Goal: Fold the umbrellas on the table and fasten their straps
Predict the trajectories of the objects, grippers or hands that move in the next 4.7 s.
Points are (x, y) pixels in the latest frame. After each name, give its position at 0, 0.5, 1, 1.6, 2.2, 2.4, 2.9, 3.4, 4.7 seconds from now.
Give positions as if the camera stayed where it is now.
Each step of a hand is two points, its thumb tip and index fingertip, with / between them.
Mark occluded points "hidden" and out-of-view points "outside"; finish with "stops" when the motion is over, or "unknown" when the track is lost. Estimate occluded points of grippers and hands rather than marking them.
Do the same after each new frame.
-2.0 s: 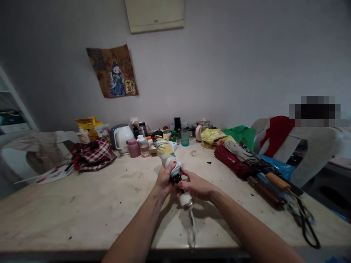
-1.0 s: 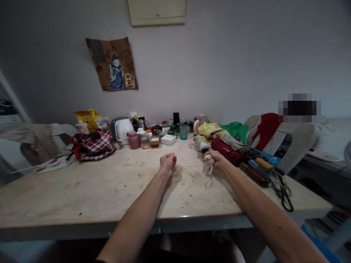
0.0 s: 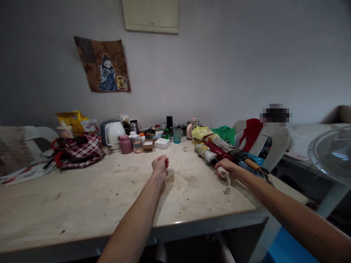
floral print umbrella: (207, 154) (216, 150) (187, 140) (170, 146) (171, 149) (171, 149) (174, 148) (189, 134) (205, 127)
left hand: (167, 156)/(166, 157) (172, 158)/(172, 155) (179, 156)/(177, 157) (182, 153)/(179, 152) (182, 154)/(179, 153) stops
right hand: (215, 168)/(217, 167) (223, 164)/(219, 163) (188, 159)/(187, 156) (186, 171)/(182, 166) (187, 172)/(182, 167) (186, 172)/(182, 165) (186, 179)/(184, 179) (195, 159)/(195, 156) (201, 150)/(202, 155)

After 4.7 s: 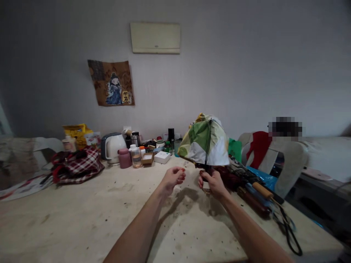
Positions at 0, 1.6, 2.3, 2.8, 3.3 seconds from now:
floral print umbrella: (205, 145) (186, 133) (195, 96) (184, 120) (203, 103)
left hand: (187, 171)/(184, 172) (204, 162)/(200, 162) (216, 147)/(211, 154) (196, 136)/(195, 140) unknown
right hand: (199, 171)/(201, 177) (194, 188)/(195, 182) (210, 174)/(208, 174) (206, 194)/(198, 186) (213, 248)/(209, 219)

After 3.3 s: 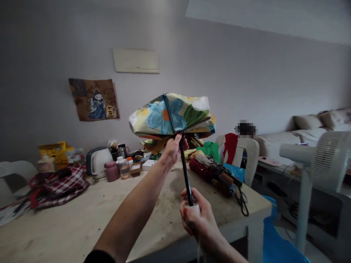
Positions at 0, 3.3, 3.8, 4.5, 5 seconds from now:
floral print umbrella: (173, 121) hidden hidden (79, 205) (79, 205)
right hand: (181, 209)/(181, 196) (190, 196)/(188, 186) (182, 197)/(181, 191) (206, 188)/(205, 184) (222, 174)/(224, 174)

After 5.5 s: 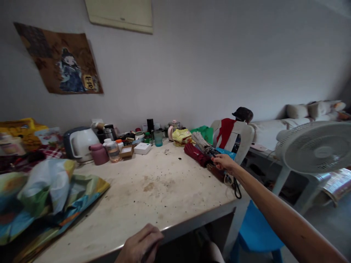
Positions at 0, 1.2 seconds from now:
left hand: (156, 241)/(167, 240) (253, 179)/(254, 160)
right hand: (212, 160)/(212, 161) (221, 175)/(219, 180)

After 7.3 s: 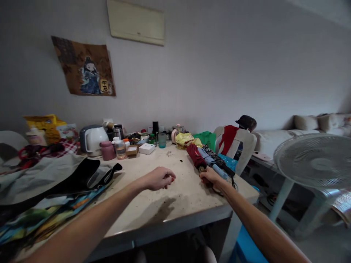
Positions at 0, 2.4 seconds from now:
maroon umbrella: (197, 159) (224, 64)
left hand: (174, 180)/(175, 182) (207, 119)/(205, 120)
right hand: (200, 177)/(203, 175) (196, 145)/(199, 145)

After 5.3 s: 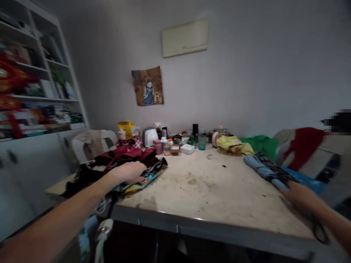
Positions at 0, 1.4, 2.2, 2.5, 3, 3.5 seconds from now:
light blue umbrella: (266, 172) (222, 151) (222, 131) (230, 126) (243, 111) (296, 78)
left hand: (141, 180)/(142, 175) (217, 157)/(213, 171) (226, 149)/(223, 157) (231, 142)/(231, 149) (245, 129)/(241, 133) unknown
right hand: (278, 187)/(283, 189) (238, 198)/(232, 196) (221, 162)/(226, 162) (221, 162)/(226, 163) (231, 150)/(235, 151) (264, 128)/(273, 129)

